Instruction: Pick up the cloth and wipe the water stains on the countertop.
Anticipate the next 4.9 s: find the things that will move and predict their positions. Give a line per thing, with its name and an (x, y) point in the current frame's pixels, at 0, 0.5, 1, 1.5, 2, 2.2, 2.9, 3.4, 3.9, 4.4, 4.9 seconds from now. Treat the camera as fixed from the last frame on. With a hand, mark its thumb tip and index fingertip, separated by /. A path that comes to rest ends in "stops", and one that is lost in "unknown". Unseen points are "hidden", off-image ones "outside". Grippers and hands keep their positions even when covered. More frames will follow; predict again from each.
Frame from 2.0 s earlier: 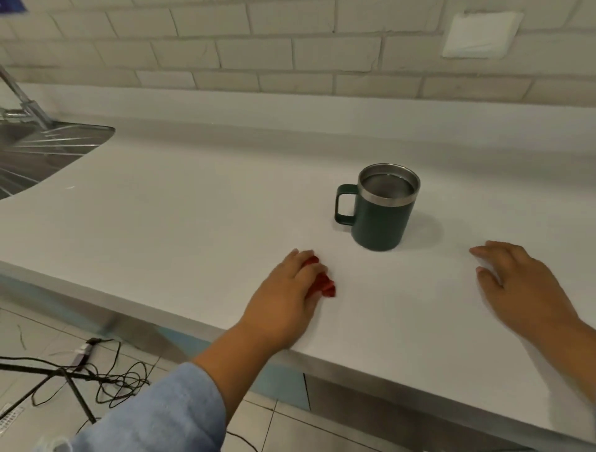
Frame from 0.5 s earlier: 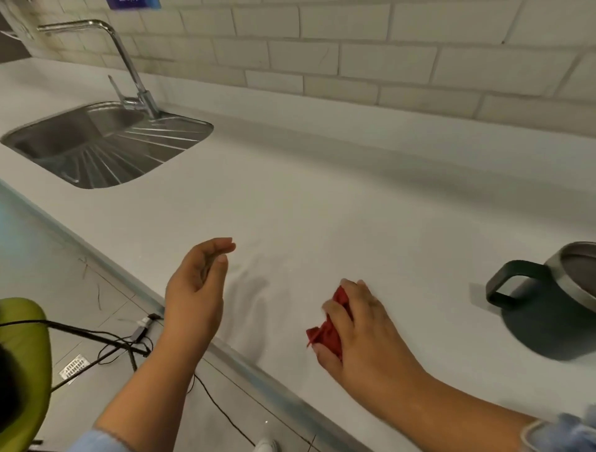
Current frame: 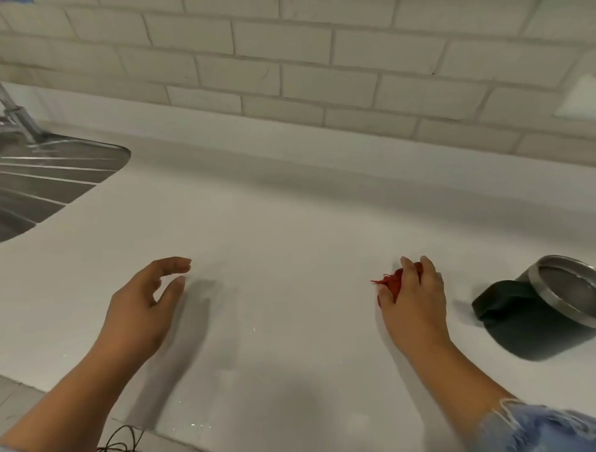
red cloth: (396, 281) (451, 238) (309, 224) (319, 204) (269, 187) (276, 194) (293, 220) (302, 259) (274, 324) (262, 356) (348, 393)
left hand: (179, 278)/(192, 264) (173, 271)/(162, 262) (173, 286)/(168, 272) (180, 272)/(176, 252) (121, 278)/(120, 266) (121, 274)/(115, 249) (121, 275)/(115, 248) (121, 273)/(115, 249) (121, 274)/(115, 254) (122, 276)/(114, 263) (139, 289)/(145, 265)
right hand: (384, 285)/(404, 260) (433, 238)/(461, 229) (302, 233)/(295, 223) (306, 207)/(314, 197) (264, 198)/(265, 170) (268, 198)/(279, 179) (283, 225)/(280, 204) (303, 264)/(285, 236) (274, 328)/(259, 297) (248, 376)/(249, 338) (330, 423)/(328, 363)

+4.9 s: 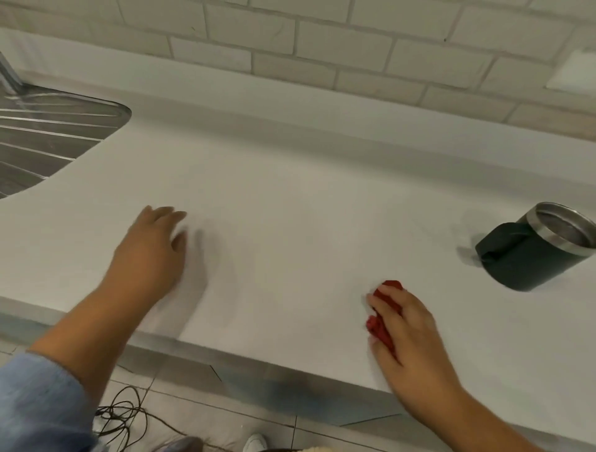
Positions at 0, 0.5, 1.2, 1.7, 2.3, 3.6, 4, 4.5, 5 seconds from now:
red cloth: (383, 314) (324, 289) (292, 279) (166, 229) (166, 194) (130, 144) (228, 215) (116, 188) (143, 218)
left hand: (182, 233)/(183, 213) (354, 332)/(360, 306) (314, 309)/(325, 284) (179, 237)/(196, 223) (175, 204)/(190, 181) (152, 142)/(157, 134) (234, 230)/(253, 205) (126, 186)/(137, 173) (161, 228)/(175, 216)
right hand: (369, 338)/(363, 293) (388, 296)/(397, 256) (357, 270)/(356, 244) (293, 219)/(295, 206) (293, 214)/(297, 207) (286, 181)/(295, 172) (287, 182)/(295, 173) (286, 183)/(293, 176) (278, 182)/(285, 172)

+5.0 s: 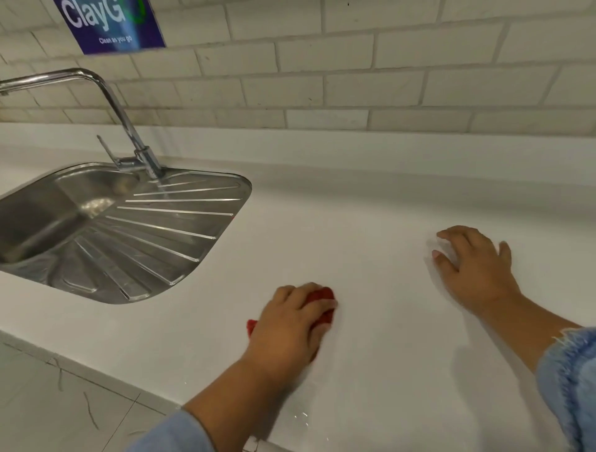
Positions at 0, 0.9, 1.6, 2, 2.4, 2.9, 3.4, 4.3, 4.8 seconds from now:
red cloth: (303, 309) (190, 317) (272, 281) (210, 256) (312, 247) (222, 217) (239, 208) (240, 209) (162, 272)
left hand: (326, 321)/(333, 303) (200, 318)/(211, 300) (294, 284)/(296, 267) (233, 238)/(231, 232) (334, 251)/(334, 237) (228, 215)/(223, 216) (282, 188)/(277, 191) (249, 216)/(250, 211) (167, 271)/(167, 262)
right hand: (437, 253)/(438, 238) (409, 319)/(408, 285) (402, 294)/(401, 278) (399, 270)/(396, 251) (400, 269)/(397, 251) (400, 262)/(398, 247) (400, 265)/(397, 248) (399, 267)/(398, 248) (418, 265)/(415, 247)

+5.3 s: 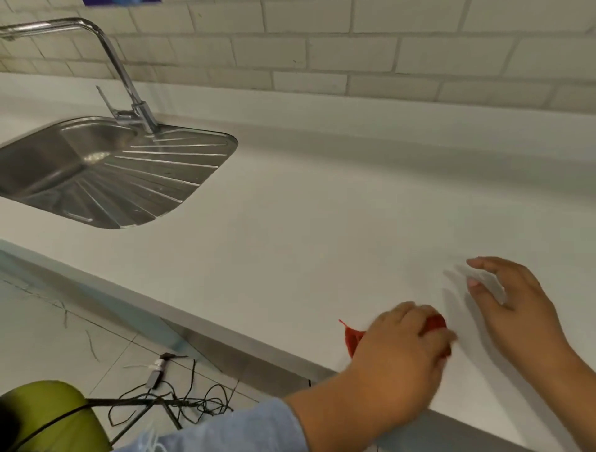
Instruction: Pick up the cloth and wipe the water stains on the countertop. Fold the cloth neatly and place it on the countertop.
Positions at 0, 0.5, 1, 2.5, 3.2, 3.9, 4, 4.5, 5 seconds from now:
red cloth: (405, 336) (168, 259) (391, 346) (516, 242) (321, 263) (416, 242) (406, 219) (429, 178) (443, 149)
left hand: (441, 353)/(449, 331) (176, 260)/(178, 245) (376, 295)/(374, 265) (317, 248)/(337, 248) (288, 195)/(303, 194) (408, 225)/(398, 193) (410, 225)/(404, 187) (410, 146)/(406, 138) (410, 122)/(421, 120)
right hand: (474, 282)/(462, 262) (469, 323)/(460, 302) (401, 323)/(398, 278) (509, 239)/(518, 229) (324, 283)/(305, 258) (408, 218)/(418, 216) (409, 199)/(418, 197) (460, 156)/(472, 163) (507, 127)/(507, 125)

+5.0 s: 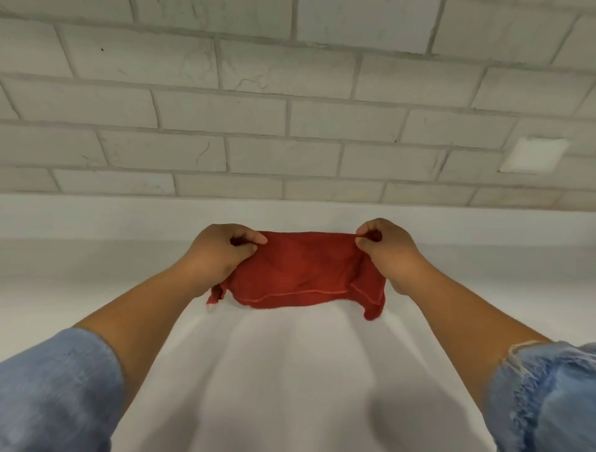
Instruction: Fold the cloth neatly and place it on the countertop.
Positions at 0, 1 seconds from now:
red cloth: (300, 270) (280, 270)
left hand: (255, 243)/(267, 239) (279, 294)/(274, 266)
right hand: (357, 237)/(356, 234) (306, 280)/(300, 260)

